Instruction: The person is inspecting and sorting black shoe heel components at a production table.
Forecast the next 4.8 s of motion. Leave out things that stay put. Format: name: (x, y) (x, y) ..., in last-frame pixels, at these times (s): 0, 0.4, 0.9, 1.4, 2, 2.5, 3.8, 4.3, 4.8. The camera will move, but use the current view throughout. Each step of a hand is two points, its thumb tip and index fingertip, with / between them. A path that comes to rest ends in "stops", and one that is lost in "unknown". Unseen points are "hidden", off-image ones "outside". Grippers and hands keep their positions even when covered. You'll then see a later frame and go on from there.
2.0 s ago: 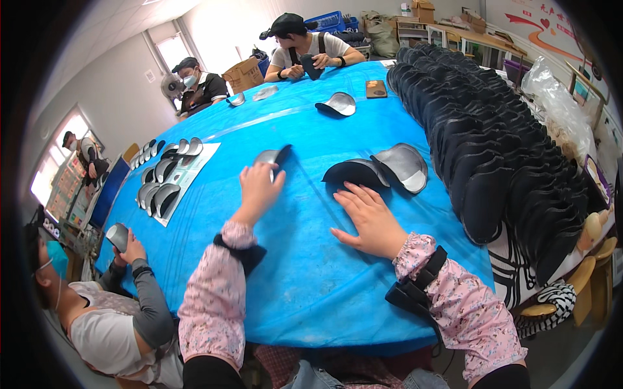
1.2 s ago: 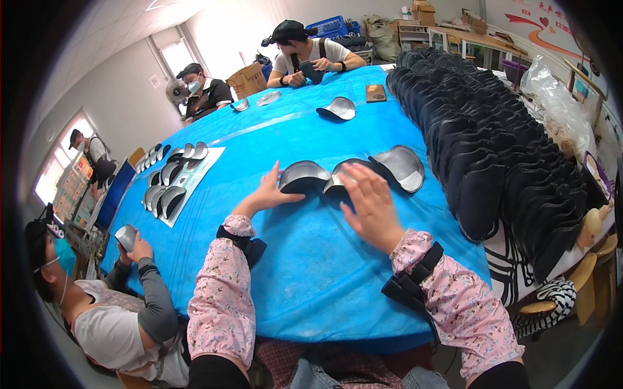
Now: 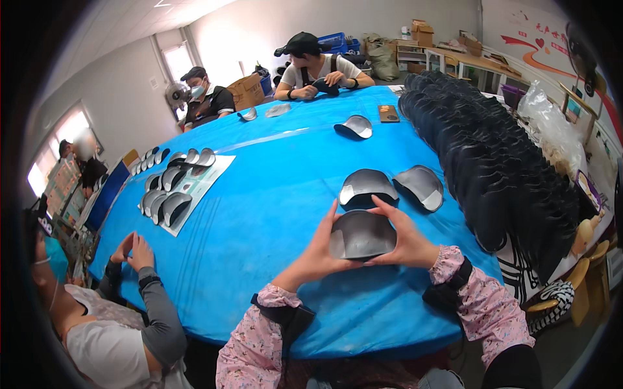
curved black and silver heel piece: (363, 234) (358, 237) (348, 236) (363, 229) (360, 233) (364, 234) (341, 234) (348, 235) (354, 236)
left hand: (360, 265)/(335, 199) (354, 265)/(331, 201) (349, 264)/(327, 203) (357, 253)/(338, 195) (350, 260)/(346, 211) (359, 258)/(345, 201) (317, 210)/(327, 200) (342, 228)/(330, 199) (346, 265)/(337, 215)
right hand: (371, 263)/(377, 195) (369, 261)/(373, 200) (366, 257)/(369, 198) (377, 251)/(376, 194) (376, 260)/(371, 198) (376, 258)/(374, 194) (364, 253)/(336, 198) (362, 258)/(343, 185) (364, 261)/(352, 197)

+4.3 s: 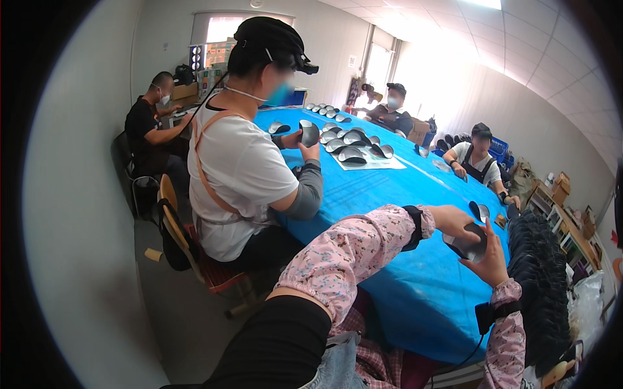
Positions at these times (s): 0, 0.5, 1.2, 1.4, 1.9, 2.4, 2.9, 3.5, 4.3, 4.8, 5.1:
curved black and silver heel piece: (469, 242) (461, 253) (458, 258) (453, 252) (446, 219) stops
left hand: (468, 238)/(468, 225) (443, 266)/(456, 241) (440, 268)/(454, 243) (433, 256)/(443, 236) (440, 229)/(437, 204) (492, 268)/(491, 275) (474, 319)/(470, 328) (483, 320)/(479, 349) (492, 275)/(510, 232) (477, 297)/(494, 284) (473, 294)/(485, 286)
right hand: (463, 261)/(489, 215) (456, 270)/(477, 232) (454, 274)/(474, 243) (456, 269)/(470, 250) (458, 268)/(458, 265) (459, 274)/(460, 270) (469, 270)/(470, 265) (501, 309)/(484, 305) (511, 284)/(502, 280) (463, 273)/(461, 265) (448, 290)/(448, 277)

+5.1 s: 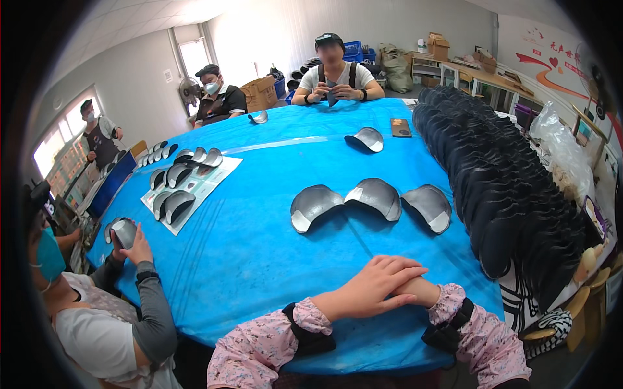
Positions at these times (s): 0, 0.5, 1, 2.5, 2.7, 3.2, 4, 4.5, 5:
left hand: (413, 297)/(426, 268) (410, 297)/(423, 270) (411, 299)/(423, 271) (407, 299)/(430, 267) (406, 299)/(428, 266) (405, 299)/(428, 267) outside outside outside
right hand: (380, 290)/(368, 275) (380, 291)/(366, 277) (380, 294)/(366, 280) (383, 290)/(368, 272) (382, 289)/(368, 271) (385, 292)/(369, 273) outside outside (529, 381)/outside

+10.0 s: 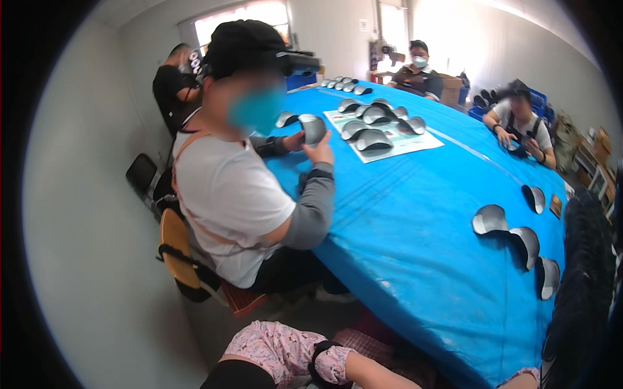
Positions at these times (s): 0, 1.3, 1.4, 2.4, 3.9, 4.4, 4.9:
left hand: outside outside outside outside outside outside (460, 333)/(470, 338)

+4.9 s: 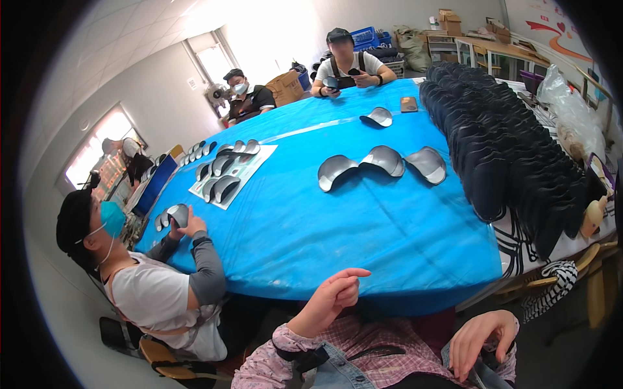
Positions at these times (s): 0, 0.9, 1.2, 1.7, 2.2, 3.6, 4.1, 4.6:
left hand: (354, 275)/(370, 273) (324, 265)/(330, 255) (341, 248)/(351, 240) (390, 187)/(396, 181) (393, 193)/(400, 189) (393, 203)/(399, 198) stops

